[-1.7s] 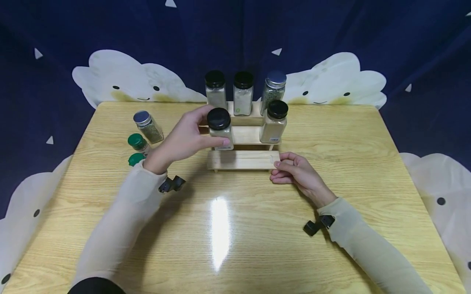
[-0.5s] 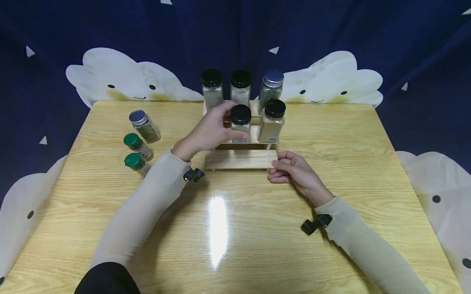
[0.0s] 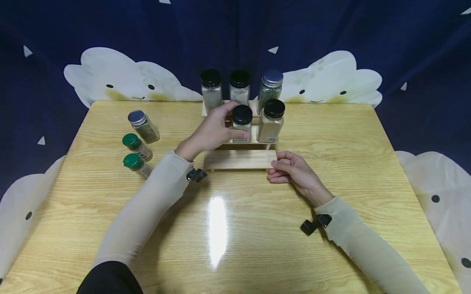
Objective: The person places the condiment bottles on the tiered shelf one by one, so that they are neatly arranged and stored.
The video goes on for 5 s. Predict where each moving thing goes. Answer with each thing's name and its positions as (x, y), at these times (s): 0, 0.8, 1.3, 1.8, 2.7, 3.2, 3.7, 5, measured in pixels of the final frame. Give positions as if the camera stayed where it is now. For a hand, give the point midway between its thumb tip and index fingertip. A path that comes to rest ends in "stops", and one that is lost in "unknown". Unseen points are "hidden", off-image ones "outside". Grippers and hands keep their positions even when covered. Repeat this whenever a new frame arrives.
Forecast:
left hand: (251, 123) (252, 121) (250, 121) (247, 120) (231, 125) (202, 118) (151, 96) (143, 114)

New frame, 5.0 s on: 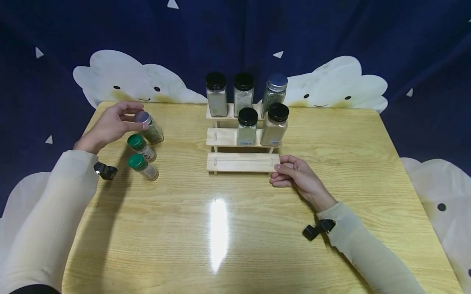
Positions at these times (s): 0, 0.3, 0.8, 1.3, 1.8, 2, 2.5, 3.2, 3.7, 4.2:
glass herb jar with silver lid: (149, 127) (149, 128) (149, 128) (148, 127) (145, 115) (148, 111) (166, 109) (191, 121) (209, 126) (218, 128)
left hand: (148, 115) (148, 118) (148, 120) (146, 119) (143, 107) (146, 103) (165, 101) (193, 113) (211, 119) (220, 123)

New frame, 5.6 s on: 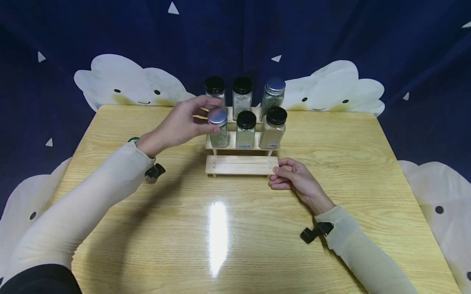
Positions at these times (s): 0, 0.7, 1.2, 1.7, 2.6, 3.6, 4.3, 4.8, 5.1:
small spice bottle with green cap: (149, 179) (149, 179) (149, 179) (149, 179) (149, 179) (137, 172) (140, 170) stops
left hand: (222, 117) (212, 118) (177, 118) (148, 135) (142, 155) (140, 159) (149, 168) stops

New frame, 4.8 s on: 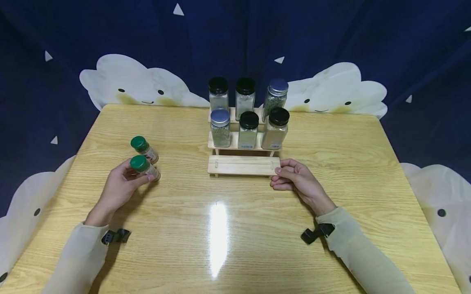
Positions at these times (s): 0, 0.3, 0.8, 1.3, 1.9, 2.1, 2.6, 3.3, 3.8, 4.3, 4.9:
small spice bottle with green cap: (145, 168) (147, 165) (163, 160) (189, 156) (228, 157) (237, 156) (253, 156) (260, 157) stops
left hand: (153, 168) (155, 165) (173, 162) (198, 159) (235, 161) (244, 161) (260, 158) (266, 159) stops

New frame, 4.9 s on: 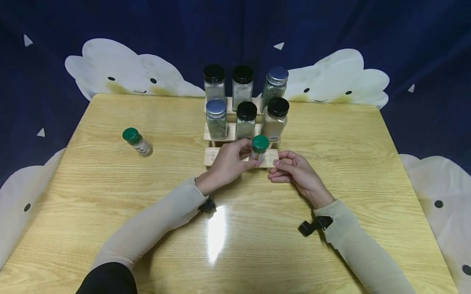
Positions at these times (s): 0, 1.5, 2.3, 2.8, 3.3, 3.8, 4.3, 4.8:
left hand: (261, 154) (174, 139) (110, 116) (127, 129) (143, 142) (145, 144) (143, 143) (146, 139)

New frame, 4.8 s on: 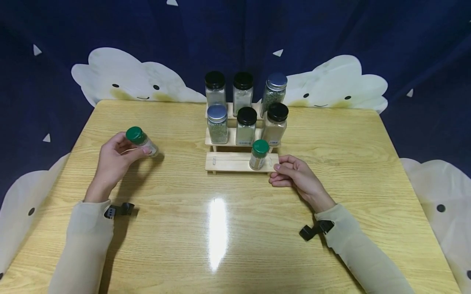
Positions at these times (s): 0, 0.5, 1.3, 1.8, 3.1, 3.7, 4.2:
small spice bottle with green cap: (141, 141) (155, 141) (187, 143) (208, 147) (231, 153) stops
left hand: (149, 144) (162, 144) (192, 146) (212, 150) (234, 156) stops

